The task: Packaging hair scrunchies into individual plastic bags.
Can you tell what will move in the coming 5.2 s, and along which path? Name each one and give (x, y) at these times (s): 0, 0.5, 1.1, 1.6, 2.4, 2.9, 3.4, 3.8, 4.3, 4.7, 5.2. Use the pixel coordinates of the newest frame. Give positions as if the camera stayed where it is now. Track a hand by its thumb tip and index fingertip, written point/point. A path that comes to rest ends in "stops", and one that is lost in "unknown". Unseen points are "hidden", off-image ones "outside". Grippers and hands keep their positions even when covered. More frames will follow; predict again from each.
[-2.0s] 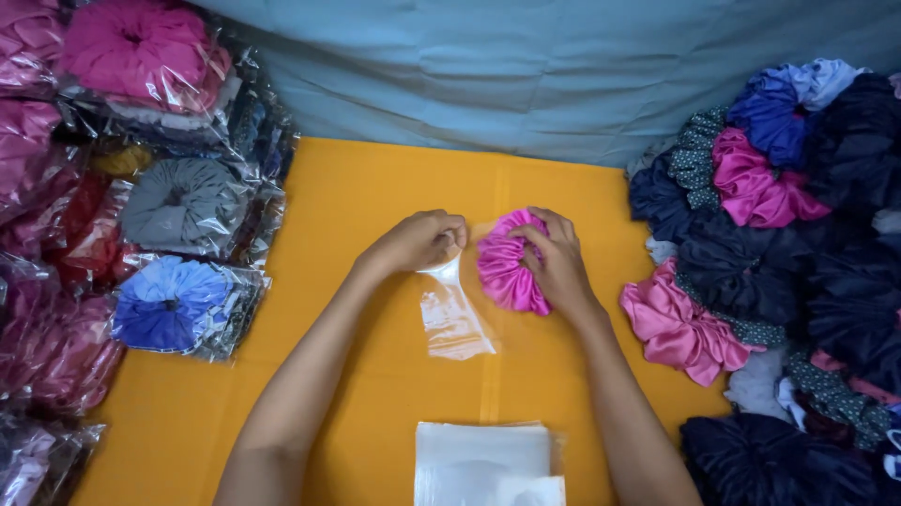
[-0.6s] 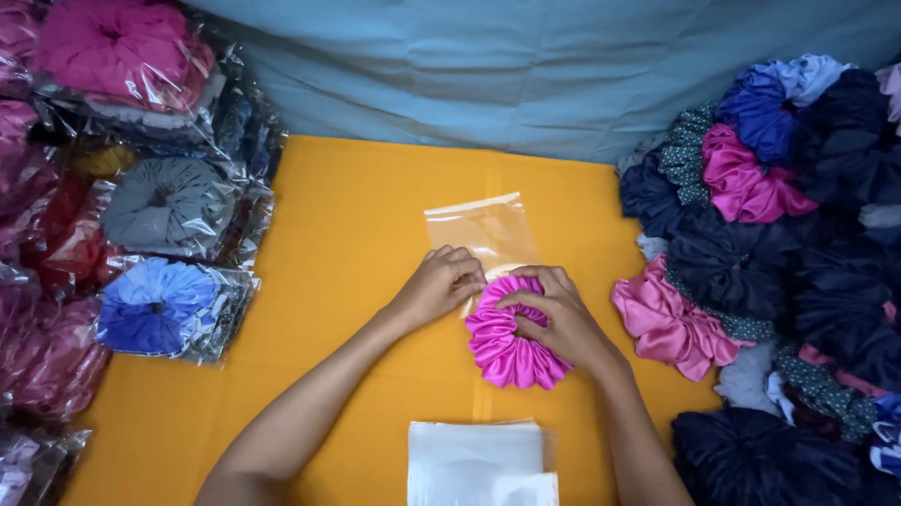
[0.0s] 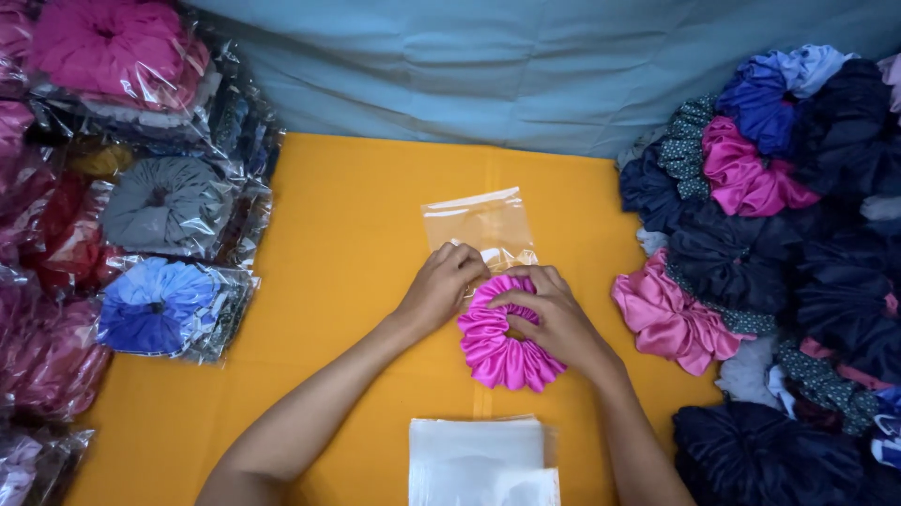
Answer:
bright pink satin scrunchie: (510, 332) (503, 325) (506, 312) (508, 297) (512, 282) (505, 284) (499, 279) stops
clear plastic bag: (479, 236) (489, 232) (492, 226) (496, 220) (514, 216) (514, 220) (495, 219) stops
left hand: (476, 279)/(477, 284) (478, 288)/(502, 266) (483, 291)/(511, 267) (468, 273)/(467, 266) (484, 276)/(483, 255) (478, 267)/(461, 246) (468, 263)/(459, 247) (473, 270)/(457, 248) (483, 263)/(475, 260) (500, 281)/(512, 258) (500, 272)/(526, 254)
right hand: (507, 323)/(491, 306) (507, 308)/(500, 281) (512, 294)/(519, 272) (515, 279)/(521, 237) (526, 266)/(541, 245) (515, 269)/(535, 260) (524, 273)/(542, 236) (518, 265)/(536, 237) (528, 259)/(553, 246) (525, 295)/(538, 261) (529, 299)/(526, 268)

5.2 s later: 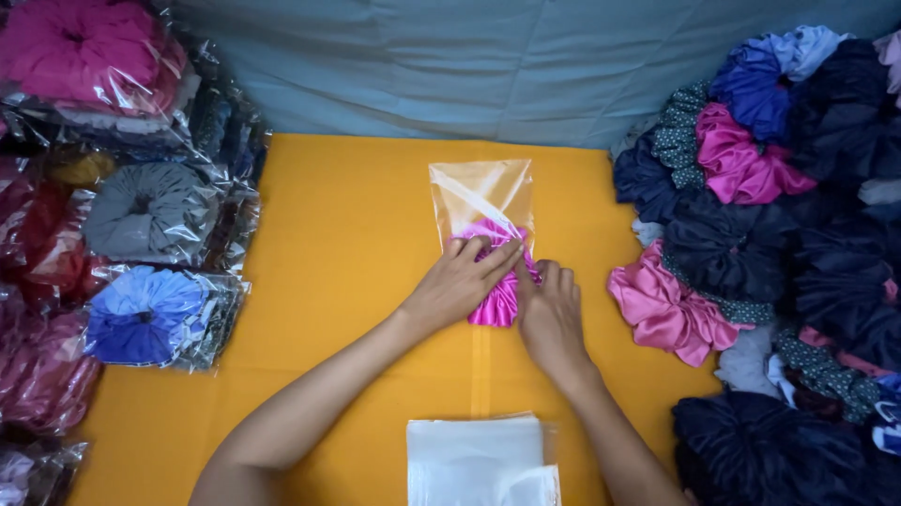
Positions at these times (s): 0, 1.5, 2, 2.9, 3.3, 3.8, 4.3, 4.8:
bright pink satin scrunchie: (496, 273) (499, 253) (495, 254) (491, 248) (491, 247) (498, 244) (498, 239) (502, 224)
left hand: (492, 269)/(517, 250) (450, 249)/(457, 246) (456, 268)/(444, 247) (457, 264)/(442, 244) (455, 265)/(447, 244) (457, 269)/(456, 239) (455, 274)/(458, 244) (458, 280)/(464, 242)
right hand: (522, 295)/(518, 264) (529, 259)/(547, 262) (526, 261)/(541, 259) (534, 260)/(545, 255) (508, 265)/(508, 263) (496, 276)/(490, 262) (478, 288)/(461, 263) (478, 261)/(476, 246)

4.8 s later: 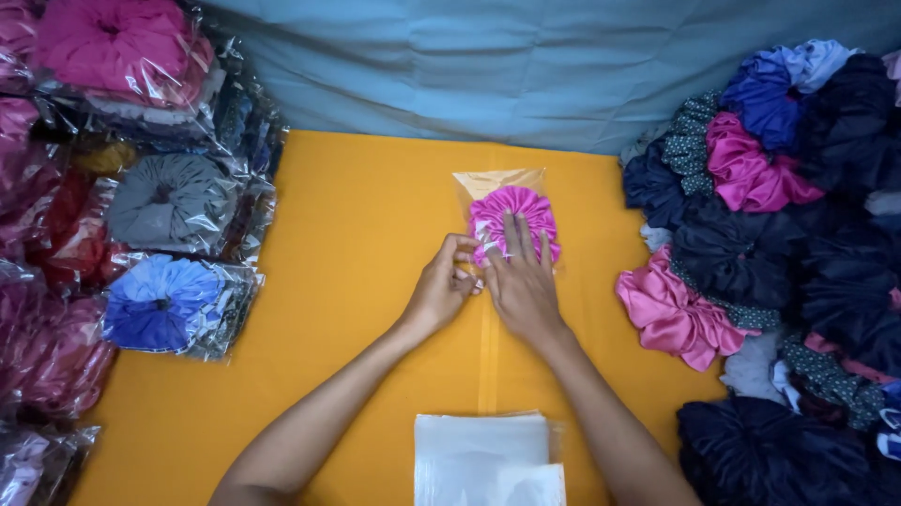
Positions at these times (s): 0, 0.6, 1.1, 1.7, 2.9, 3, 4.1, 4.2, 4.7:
bright pink satin scrunchie: (514, 228) (519, 268) (516, 262) (513, 247) (505, 234) (504, 234) (512, 239) stops
clear plastic bag: (507, 226) (519, 259) (516, 257) stops
left hand: (468, 283)/(475, 245) (487, 367)/(494, 338) (489, 376)/(495, 331) (500, 367)/(493, 330) (495, 364)/(494, 322) (494, 366)/(496, 323) (518, 234)/(535, 232) (517, 241)/(537, 234) (527, 264)/(546, 242)
right hand: (489, 264)/(487, 248) (502, 323)/(505, 269) (503, 313)/(503, 264) (506, 286)/(500, 235) (476, 260)/(475, 228) (475, 257)/(473, 225) (489, 281)/(491, 257) (491, 293)/(491, 267) (487, 304)/(493, 275)

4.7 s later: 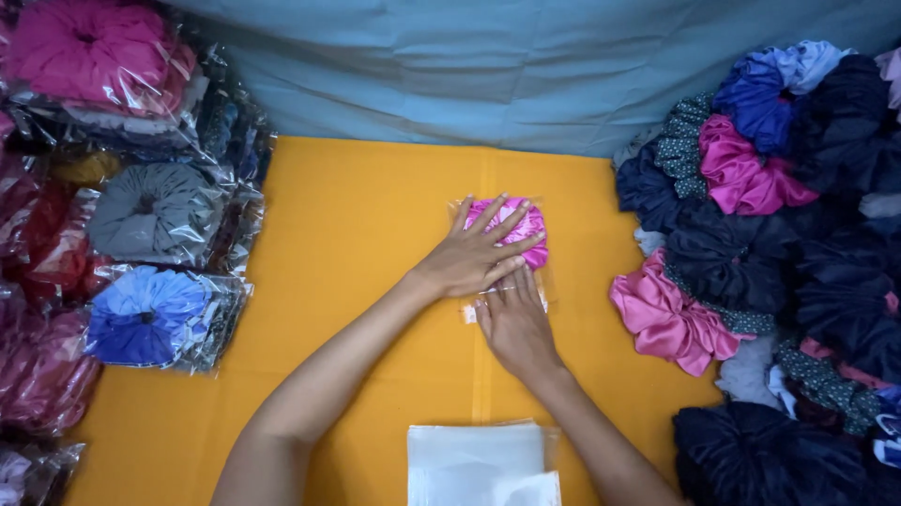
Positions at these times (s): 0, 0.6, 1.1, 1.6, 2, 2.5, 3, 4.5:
left hand: (520, 262)/(538, 241) (464, 265)/(453, 224) (458, 303)/(456, 265) (458, 298)/(457, 263) (517, 241)/(532, 213) (516, 260)/(539, 234) (522, 276)/(538, 235) (498, 292)/(496, 277)
right hand: (481, 303)/(486, 274) (482, 303)/(479, 270) (474, 297)/(462, 260) (465, 289)/(464, 256) (465, 301)/(467, 281) (545, 291)/(542, 281) (554, 282)/(560, 256) (545, 280)/(545, 277)

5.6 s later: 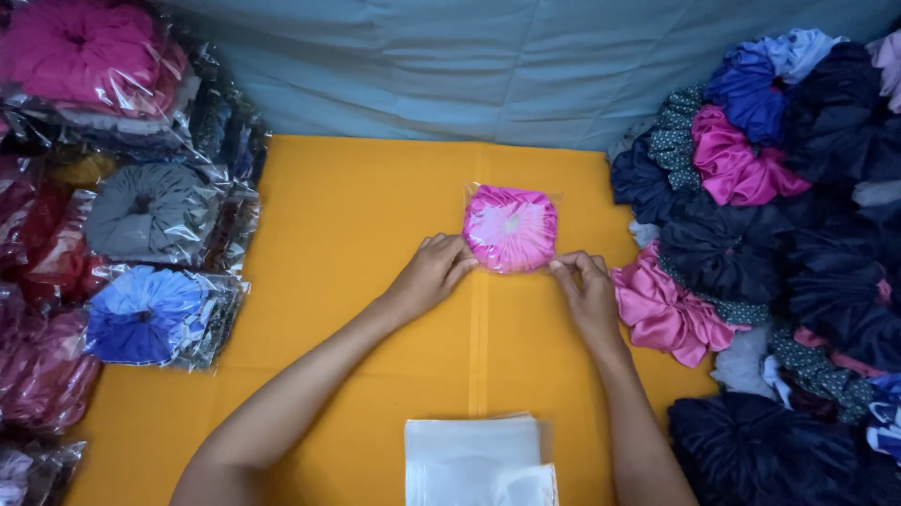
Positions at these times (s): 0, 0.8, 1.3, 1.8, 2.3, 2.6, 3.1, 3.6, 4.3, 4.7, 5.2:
bright pink satin scrunchie: (510, 228) (509, 229) (509, 225) (507, 223) (501, 256) (494, 263) stops
clear plastic bag: (510, 231) (509, 231) (509, 227) (507, 226) (501, 255) (494, 263) stops
left hand: (475, 265)/(466, 262) (473, 254)/(462, 251) (462, 266)/(470, 247) (463, 246)/(463, 228) (464, 220)/(451, 233) (457, 225)/(442, 242) (494, 255)/(487, 224) stops
right hand: (554, 269)/(553, 271) (554, 260)/(562, 256) (529, 286)/(537, 256) (531, 267)/(537, 254) (540, 223)/(540, 240) (531, 229)/(537, 244) (526, 231)/(533, 242) (524, 227)/(544, 213) (500, 267)/(503, 226) stops

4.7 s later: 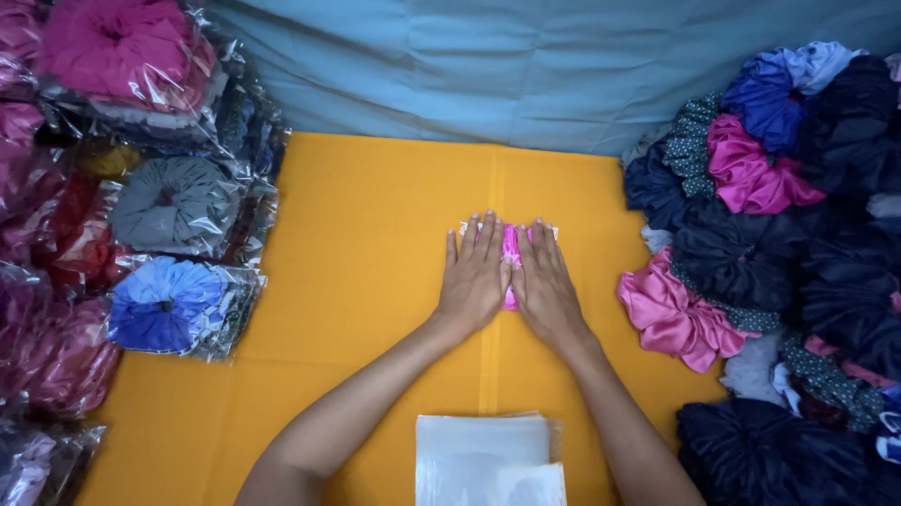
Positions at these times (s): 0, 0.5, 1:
left hand: (507, 260)/(498, 225) (507, 258)/(500, 221) (481, 258)/(483, 247)

